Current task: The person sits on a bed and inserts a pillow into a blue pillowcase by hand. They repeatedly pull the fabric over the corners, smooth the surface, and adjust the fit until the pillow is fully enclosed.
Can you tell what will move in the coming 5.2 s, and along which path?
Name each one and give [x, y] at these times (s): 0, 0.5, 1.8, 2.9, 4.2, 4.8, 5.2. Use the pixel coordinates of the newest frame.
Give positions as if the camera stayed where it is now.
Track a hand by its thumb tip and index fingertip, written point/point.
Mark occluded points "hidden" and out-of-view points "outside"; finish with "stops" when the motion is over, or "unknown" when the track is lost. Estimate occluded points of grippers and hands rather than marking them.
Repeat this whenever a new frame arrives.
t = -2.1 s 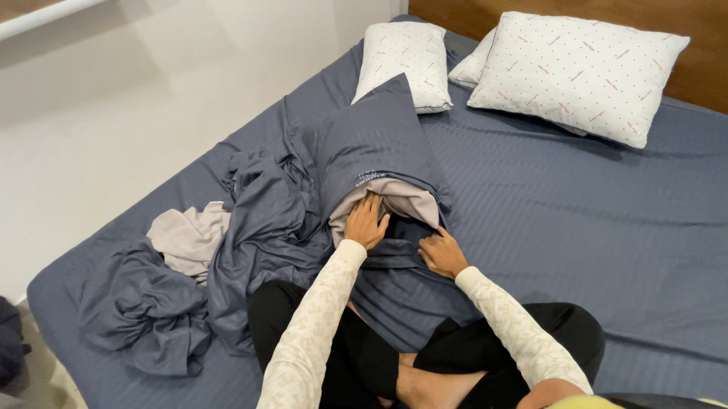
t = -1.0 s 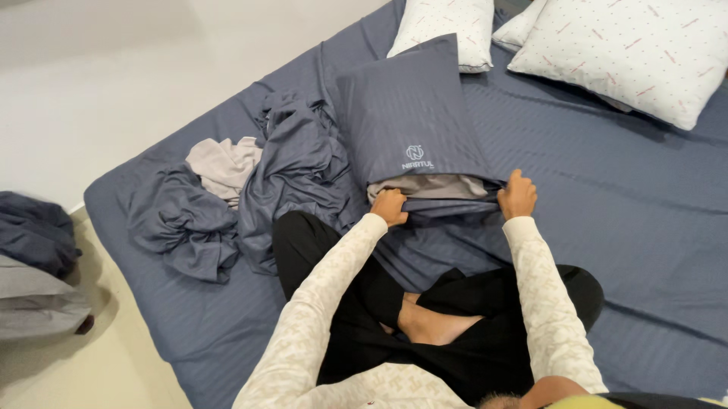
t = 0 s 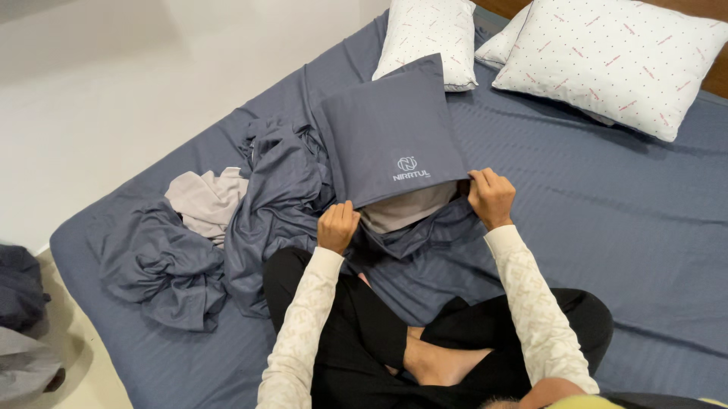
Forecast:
pillow in blue striped pillowcase: [392, 145] [398, 151] [410, 154] [441, 198] [469, 185] [455, 190] [461, 129]
left hand: [351, 209]/[348, 209] [359, 226]/[360, 221] [370, 239]/[373, 229] [450, 310]/[448, 298] [441, 198]/[442, 172] [378, 181]/[361, 176] [344, 148]/[345, 146]
right hand: [474, 178]/[472, 174] [436, 228]/[438, 212] [465, 213]/[467, 191] [568, 206]/[563, 202] [451, 207]/[462, 179] [543, 192]/[563, 202] [586, 185]/[588, 184]

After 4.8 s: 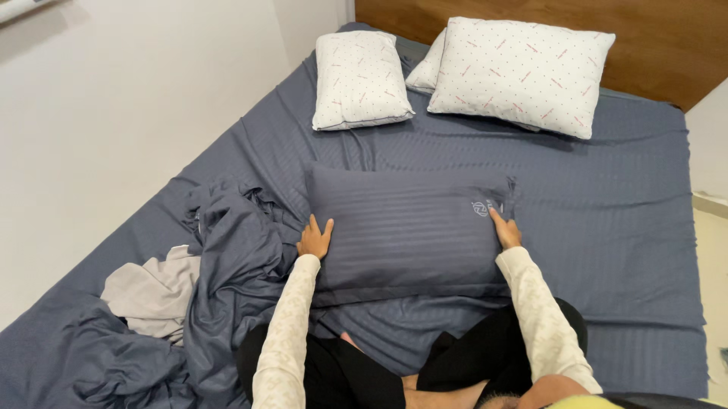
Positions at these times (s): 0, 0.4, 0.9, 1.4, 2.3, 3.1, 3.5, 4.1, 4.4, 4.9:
pillow in blue striped pillowcase: [409, 231] [406, 177] [414, 242] [398, 232] [399, 230] [439, 357] [439, 357] [439, 357] [439, 357] [400, 254]
left hand: [333, 224]/[314, 221] [291, 201]/[291, 198] [332, 249]/[319, 248] [288, 228]/[276, 224] [373, 241]/[363, 210] unknown
right hand: [489, 206]/[508, 211] [524, 197]/[526, 195] [504, 234]/[511, 233] [527, 212]/[545, 199] [419, 241]/[433, 210] [441, 264]/[455, 236] [445, 271]/[460, 242] [448, 267]/[463, 240] [444, 273]/[458, 246] [405, 264]/[409, 236]

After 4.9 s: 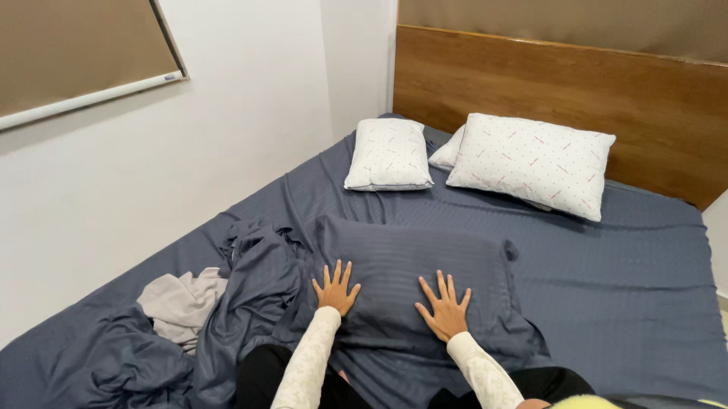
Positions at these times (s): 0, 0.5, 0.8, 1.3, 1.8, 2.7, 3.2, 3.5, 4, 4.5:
pillow in blue striped pillowcase: [412, 286] [406, 282] [410, 294] [408, 300] [402, 291] [420, 274] [414, 286] [401, 285] [403, 283] [411, 284]
left hand: [360, 287]/[350, 262] [332, 270]/[310, 270] [322, 270]/[317, 275] [327, 281]/[317, 289] [382, 261]/[379, 244] [317, 230]/[327, 237] [326, 286]/[317, 291] [292, 279]/[286, 278] [366, 270]/[360, 249] [385, 289]/[383, 265]
right hand: [418, 306]/[422, 279] [471, 285]/[491, 278] [502, 290]/[507, 292] [488, 293]/[502, 290] [400, 269]/[405, 249] [503, 258]/[510, 258] [509, 279]/[502, 292] [535, 298]/[537, 301] [420, 284]/[421, 260] [420, 295]/[422, 269]

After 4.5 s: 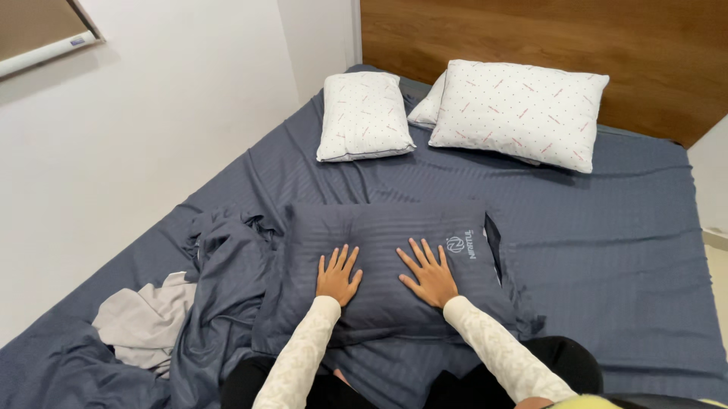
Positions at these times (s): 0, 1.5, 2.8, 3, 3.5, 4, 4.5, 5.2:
left hand: [361, 272]/[356, 246] [373, 271]/[369, 246] [387, 248]/[378, 227] [360, 268]/[355, 243] [316, 281]/[293, 264] [292, 279]/[287, 290] [348, 261]/[343, 239] [358, 256]/[359, 234]
right hand: [398, 276]/[397, 247] [433, 288]/[435, 257] [435, 248]/[441, 228] [437, 256]/[442, 233] [448, 273]/[459, 250] [488, 272]/[491, 280] [398, 275]/[397, 247] [413, 261]/[415, 236]

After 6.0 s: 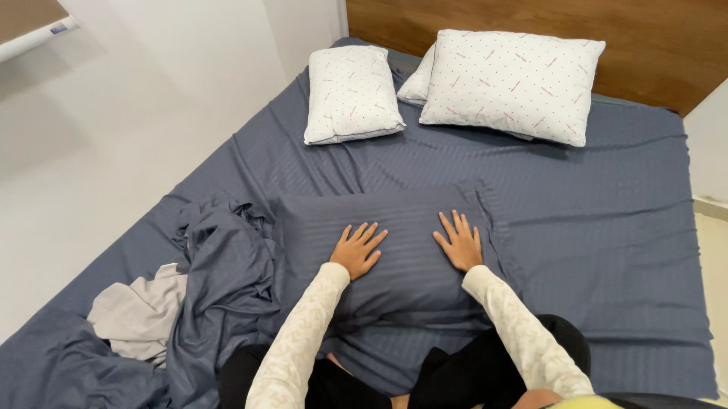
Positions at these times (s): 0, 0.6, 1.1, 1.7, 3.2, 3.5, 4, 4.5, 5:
pillow in blue striped pillowcase: [384, 259] [379, 256] [379, 254] [379, 252] [383, 255] [382, 250] [384, 233] [388, 252] [388, 248]
left hand: [379, 253]/[386, 231] [411, 240]/[406, 214] [413, 278]/[413, 247] [406, 254]/[405, 227] [292, 255]/[281, 257] [288, 238]/[287, 244] [256, 248]/[278, 257] [280, 263]/[273, 256] [314, 257]/[292, 244]
right hand: [432, 239]/[438, 215] [432, 238]/[439, 212] [437, 254]/[443, 228] [430, 254]/[431, 230] [457, 239]/[477, 228] [469, 230]/[472, 232] [499, 224]/[486, 229] [520, 247]/[523, 238] [462, 240]/[482, 235]

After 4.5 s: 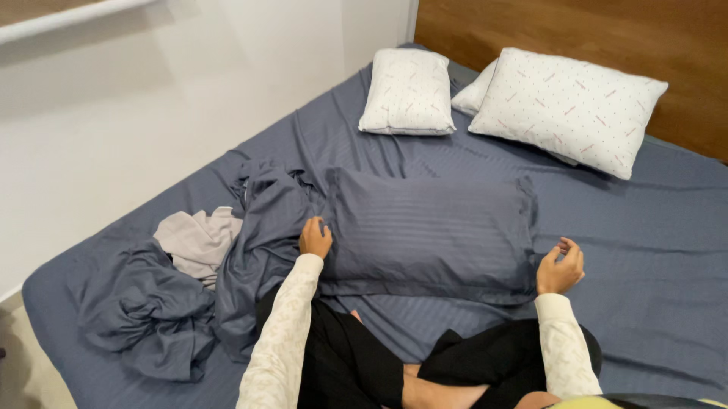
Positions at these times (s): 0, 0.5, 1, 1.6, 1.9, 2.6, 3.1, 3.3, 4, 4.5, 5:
pillow in blue striped pillowcase: [427, 235] [428, 229] [426, 244] [424, 241] [421, 243] [426, 243] [430, 248] [430, 241] [462, 255] stops
left hand: [327, 226]/[322, 219] [358, 226]/[340, 212] [331, 230]/[323, 233] [382, 228]/[378, 205] [383, 228]/[376, 205] [385, 235]/[378, 209] [418, 235]/[417, 208] [419, 232]/[418, 206] outside outside [532, 357]/[591, 363]
right hand: [557, 246]/[562, 239] [500, 234]/[519, 235] [516, 246]/[533, 238] [417, 244]/[424, 216] [440, 228]/[448, 204] [443, 243]/[454, 217] [476, 231]/[488, 210] [477, 230]/[490, 209] [473, 235]/[487, 212] [474, 246]/[488, 221] [480, 245]/[492, 223]

